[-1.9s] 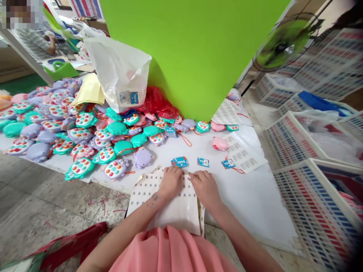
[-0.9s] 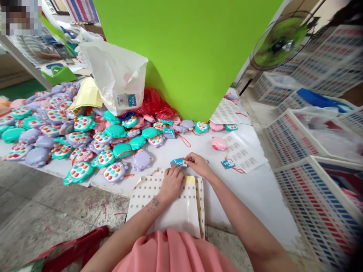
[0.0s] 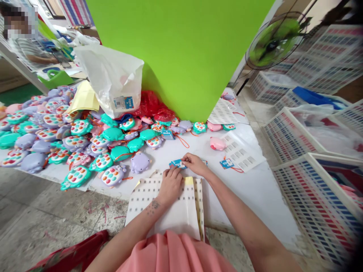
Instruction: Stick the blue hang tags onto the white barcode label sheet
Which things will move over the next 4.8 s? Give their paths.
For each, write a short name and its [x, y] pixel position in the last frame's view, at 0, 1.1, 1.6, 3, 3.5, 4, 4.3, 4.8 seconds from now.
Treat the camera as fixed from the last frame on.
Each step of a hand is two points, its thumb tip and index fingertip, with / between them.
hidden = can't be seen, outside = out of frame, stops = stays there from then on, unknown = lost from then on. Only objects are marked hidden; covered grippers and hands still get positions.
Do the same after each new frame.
blue hang tag: [179, 163] [179, 163] [178, 163] [201, 164] stops
right hand: [183, 162]/[182, 162] [182, 159]/[181, 156] [182, 163]/[180, 160] [190, 179]/[185, 174] [187, 183]/[183, 178] [184, 164]/[185, 165] [180, 160]/[180, 162] [180, 160]/[179, 163]

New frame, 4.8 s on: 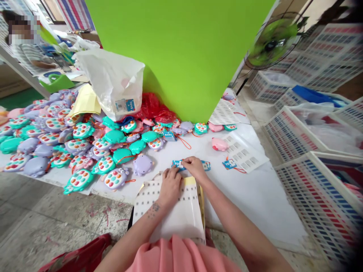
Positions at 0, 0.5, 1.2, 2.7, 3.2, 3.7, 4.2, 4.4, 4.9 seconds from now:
blue hang tag: [179, 164] [179, 164] [179, 164] [190, 162] [206, 164] stops
right hand: [182, 162]/[182, 164] [182, 162]/[182, 164] [182, 164]/[183, 162] [195, 166]/[191, 162] [192, 183]/[184, 180] [189, 186]/[184, 176] [188, 187]/[183, 181] [187, 183]/[186, 177] [187, 180]/[186, 181]

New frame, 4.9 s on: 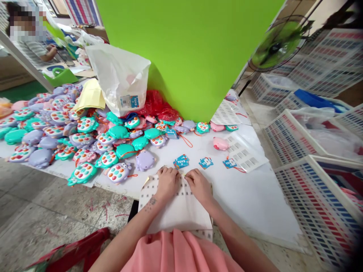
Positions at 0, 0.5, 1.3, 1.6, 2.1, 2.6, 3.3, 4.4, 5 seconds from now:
blue hang tag: [181, 162] [181, 162] [181, 162] [181, 162] [181, 162] [182, 161] [194, 158] [206, 163] [207, 163]
right hand: [188, 177]/[187, 178] [187, 159]/[188, 162] [185, 159]/[185, 162] [184, 161]/[185, 159] [184, 157]/[184, 155] [185, 167]/[181, 159] [199, 159]/[195, 158] [218, 168]/[205, 160] [198, 187]/[193, 183]

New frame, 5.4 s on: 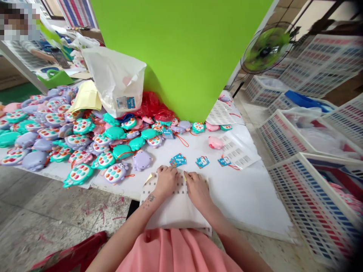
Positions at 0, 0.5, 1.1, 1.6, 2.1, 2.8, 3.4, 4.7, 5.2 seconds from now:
right hand: [190, 182]/[184, 172] [186, 179]/[182, 175] [187, 183]/[183, 175] [189, 182]/[179, 173] [189, 183]/[179, 174] [190, 182]/[180, 175] [189, 181]/[181, 172] [183, 180]/[183, 182] [183, 181]/[182, 183]

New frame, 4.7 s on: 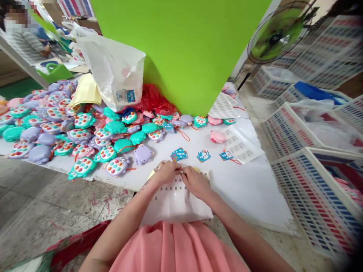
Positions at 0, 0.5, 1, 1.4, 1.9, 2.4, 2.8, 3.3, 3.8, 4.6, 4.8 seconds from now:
left hand: [178, 171]/[181, 173] [178, 172]/[181, 174] [178, 172]/[180, 173] [176, 171]/[179, 166] [177, 173]/[179, 174] [175, 172]/[177, 174] [178, 169]/[179, 169] [179, 167]/[181, 166] stops
right hand: [184, 174]/[184, 176] [184, 174]/[183, 176] [184, 173]/[183, 176] [186, 172]/[188, 178] [184, 171]/[185, 175] [183, 168]/[181, 167] [189, 154]/[190, 155] [185, 152]/[185, 156] [184, 153]/[184, 157] [183, 154]/[185, 155] [183, 155]/[186, 152]

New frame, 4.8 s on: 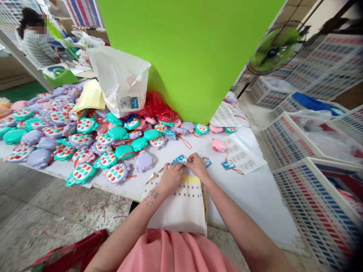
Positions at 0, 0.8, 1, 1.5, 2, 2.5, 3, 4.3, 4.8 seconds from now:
blue hang tag: [181, 160] [183, 160] [185, 160] [203, 163] stops
left hand: [179, 174]/[183, 174] [180, 175]/[182, 176] [179, 176]/[181, 176] [178, 177]/[180, 177] [177, 178]/[176, 177] [177, 176]/[178, 177] [177, 182]/[181, 178] [179, 173]/[182, 172] [180, 171]/[182, 172]
right hand: [184, 162]/[187, 159] [187, 159]/[189, 160] [189, 158]/[189, 160] [206, 158]/[205, 156] [188, 185]/[184, 181] [188, 184]/[179, 175] [184, 180]/[183, 181] [183, 155]/[183, 157] [183, 156]/[183, 157]

